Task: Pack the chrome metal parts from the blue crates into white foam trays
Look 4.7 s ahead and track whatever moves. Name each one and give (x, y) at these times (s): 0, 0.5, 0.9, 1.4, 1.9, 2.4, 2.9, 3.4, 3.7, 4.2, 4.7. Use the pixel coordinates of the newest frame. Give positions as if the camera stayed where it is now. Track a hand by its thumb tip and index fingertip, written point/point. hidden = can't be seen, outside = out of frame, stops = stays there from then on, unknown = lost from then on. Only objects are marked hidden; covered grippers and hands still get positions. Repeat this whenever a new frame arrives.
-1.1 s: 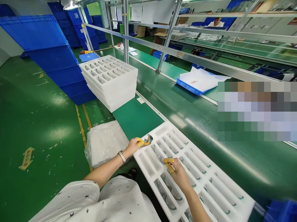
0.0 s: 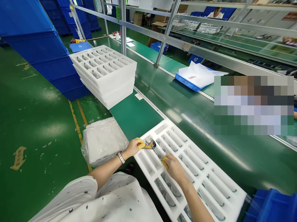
white foam tray: (187, 173) (187, 173) (187, 173) (187, 173) (187, 173) (187, 173) (187, 173) (179, 168) (183, 176) (192, 197) (188, 185)
chrome metal part: (149, 144) (150, 145) (153, 153) (155, 161) (154, 157) stops
chrome metal part: hidden hidden hidden hidden hidden hidden hidden outside outside outside (222, 214)
left hand: (144, 144)/(144, 147) (144, 144)/(144, 147) (145, 147)/(143, 149) (148, 150)/(145, 152) (149, 141)/(146, 143) (147, 143)/(147, 145) (148, 147)/(147, 146) (147, 141)/(146, 141) (152, 145)/(151, 142) (149, 154)/(149, 154) (140, 147)/(142, 148)
right hand: (165, 159)/(163, 165) (165, 160)/(163, 163) (182, 165)/(178, 159) (163, 171)/(158, 166) (161, 168)/(157, 166) (160, 167)/(157, 164) (160, 166)/(156, 167) outside outside unknown

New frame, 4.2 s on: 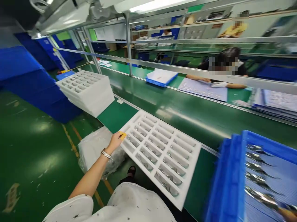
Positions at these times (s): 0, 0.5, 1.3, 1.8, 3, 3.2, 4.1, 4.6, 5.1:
white foam tray: (158, 153) (155, 148) (153, 145) (153, 145) (153, 145) (154, 142) (158, 149) (159, 149) (162, 146)
chrome metal part: (216, 173) (171, 152) (128, 145) stops
left hand: (125, 135)/(127, 135) (121, 134)/(123, 135) (123, 139)/(125, 139) (123, 139)/(124, 140) (123, 139)/(124, 140) (124, 138)/(124, 140) (128, 144)/(129, 145) (120, 133)/(122, 130) (126, 130)/(128, 126)

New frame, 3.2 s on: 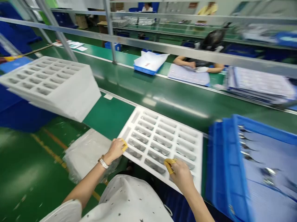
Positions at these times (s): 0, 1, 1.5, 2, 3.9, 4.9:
white foam tray: (160, 143) (172, 154) (166, 149) (163, 142) (160, 141) (160, 141)
chrome metal part: hidden hidden hidden (139, 115) (135, 119) (136, 119)
left hand: (125, 146)/(125, 147) (137, 157)/(137, 155) (119, 141)/(120, 136) (125, 134)/(125, 127) unknown

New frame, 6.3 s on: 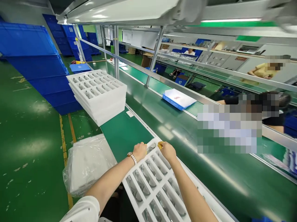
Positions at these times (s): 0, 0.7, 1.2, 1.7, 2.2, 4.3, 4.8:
white foam tray: (168, 190) (168, 190) (168, 190) (168, 190) (168, 190) (175, 209) (164, 192)
left hand: (144, 151)/(145, 150) (146, 151)/(146, 151) (147, 149)/(147, 150) (146, 150)/(147, 149) (146, 150)/(146, 149) (146, 200)/(149, 193) (128, 175)/(129, 164)

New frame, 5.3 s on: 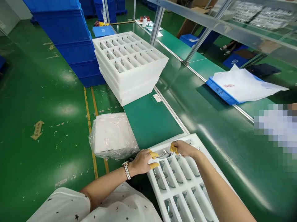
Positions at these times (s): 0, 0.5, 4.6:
white foam tray: (190, 188) (190, 188) (167, 84)
left hand: (157, 164)/(158, 157) (153, 154)/(154, 153) (25, 39)/(53, 53)

